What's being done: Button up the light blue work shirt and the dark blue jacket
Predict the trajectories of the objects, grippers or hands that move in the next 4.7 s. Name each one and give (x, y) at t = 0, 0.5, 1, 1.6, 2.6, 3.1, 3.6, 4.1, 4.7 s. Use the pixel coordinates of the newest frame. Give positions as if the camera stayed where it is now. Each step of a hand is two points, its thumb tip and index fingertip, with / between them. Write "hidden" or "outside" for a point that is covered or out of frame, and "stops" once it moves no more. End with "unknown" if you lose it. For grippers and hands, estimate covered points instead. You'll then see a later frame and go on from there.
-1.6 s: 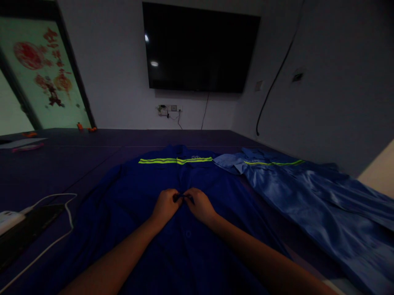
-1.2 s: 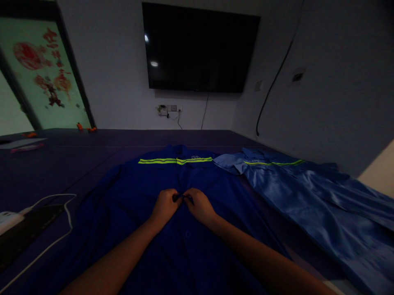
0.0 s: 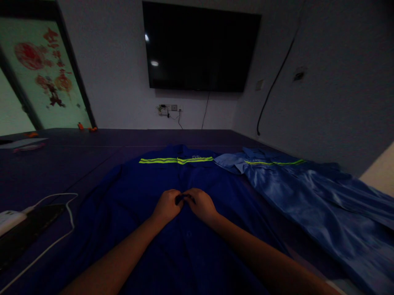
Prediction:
left hand: (182, 201)/(183, 202) (182, 200)/(182, 203) (182, 198)/(181, 203) (182, 201)/(185, 195) (181, 199)/(181, 201) (182, 199)/(180, 199) (198, 224)/(186, 229) (187, 216)/(177, 219) (186, 213)/(178, 216)
right hand: (186, 198)/(181, 197) (189, 197)/(184, 198) (189, 197)/(184, 198) (189, 197)/(185, 198) (188, 197)/(184, 198) (189, 195)/(185, 196) (199, 186)/(193, 183) (188, 189)/(191, 194) (182, 222)/(186, 214)

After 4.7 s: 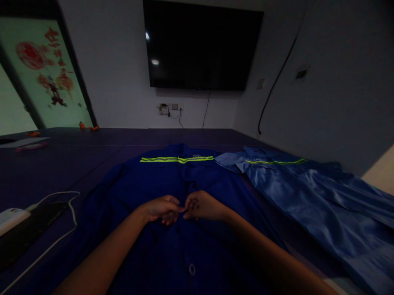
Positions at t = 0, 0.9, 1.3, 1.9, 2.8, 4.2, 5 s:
left hand: (187, 211)/(179, 214) (187, 216)/(178, 216) (187, 214)/(179, 216) (189, 228)/(181, 220) (187, 205)/(178, 217) (192, 225)/(181, 224) (189, 223)/(178, 225)
right hand: (183, 220)/(186, 213) (184, 221)/(190, 222) (187, 219)/(192, 222) (187, 218)/(191, 222) (183, 214)/(188, 219) (186, 211)/(190, 223) (194, 221)/(188, 218)

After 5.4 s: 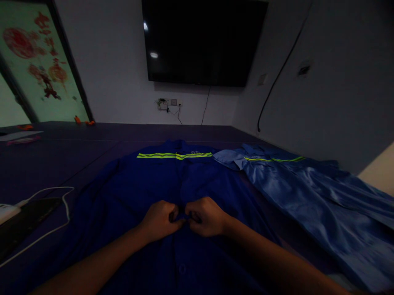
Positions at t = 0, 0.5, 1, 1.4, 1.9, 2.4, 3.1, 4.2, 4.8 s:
right hand: (193, 224)/(187, 220) (189, 226)/(190, 221) (188, 224)/(193, 223) (189, 223)/(194, 224) (189, 224)/(193, 224) (189, 219)/(191, 220) (189, 221)/(191, 223) (188, 221)/(189, 217) (187, 220)/(193, 221)

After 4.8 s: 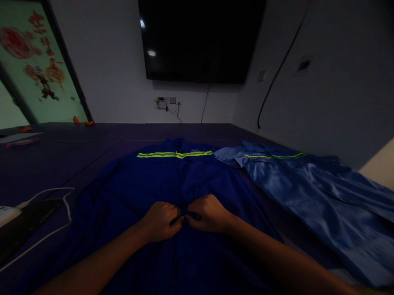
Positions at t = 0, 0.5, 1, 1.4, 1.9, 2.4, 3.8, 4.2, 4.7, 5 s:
left hand: (182, 219)/(175, 223) (182, 219)/(174, 225) (184, 220)/(176, 226) (188, 219)/(174, 227) (188, 213)/(179, 214) (192, 227)/(177, 227) (181, 200)/(174, 212) (182, 202)/(174, 213) (183, 200)/(173, 212) (185, 203)/(174, 214)
right hand: (188, 219)/(194, 219) (188, 220)/(194, 221) (191, 211)/(195, 214) (192, 201)/(194, 206) (198, 188)/(199, 192) (199, 187)/(199, 186) (181, 217)/(181, 215) (183, 216)/(183, 216) (184, 215)/(188, 219) (183, 214)/(185, 217)

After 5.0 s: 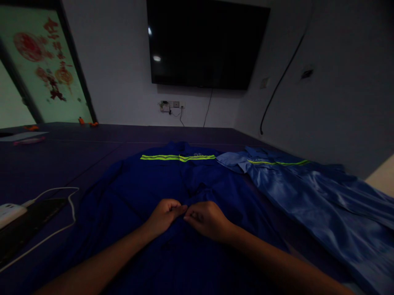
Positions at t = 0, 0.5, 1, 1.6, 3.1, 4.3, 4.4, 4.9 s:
dark blue jacket with neon stripes: (185, 199) (184, 199) (184, 198) (185, 199) (185, 203) (186, 211) (185, 209) (180, 200)
left hand: (189, 207)/(178, 218) (188, 206)/(179, 218) (191, 216)/(182, 219) (192, 216)/(184, 219) (171, 286)/outside (183, 197)/(181, 185) (183, 190)/(181, 180) (178, 167)/(179, 167)
right hand: (186, 219)/(188, 222) (185, 219)/(187, 219) (186, 218)/(183, 207) (186, 219)/(191, 221) (228, 239)/(200, 261) (193, 182)/(194, 173) (189, 176)/(191, 168) (179, 163)/(184, 165)

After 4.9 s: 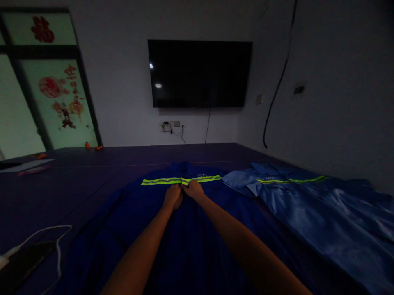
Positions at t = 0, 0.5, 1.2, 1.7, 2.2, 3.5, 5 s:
dark blue jacket with neon stripes: (185, 234) (188, 225) (188, 228) stops
left hand: (182, 192)/(182, 192) (185, 186)/(181, 186) (180, 184)/(182, 183) (180, 181)/(182, 182) (180, 181)/(182, 181) (182, 181)/(184, 181) (178, 183)/(181, 180)
right hand: (182, 187)/(188, 189) (189, 183)/(189, 188) (181, 181)/(186, 187) (186, 178)/(185, 180) (186, 182)/(184, 181) (185, 183)/(184, 182) (185, 186)/(183, 185)

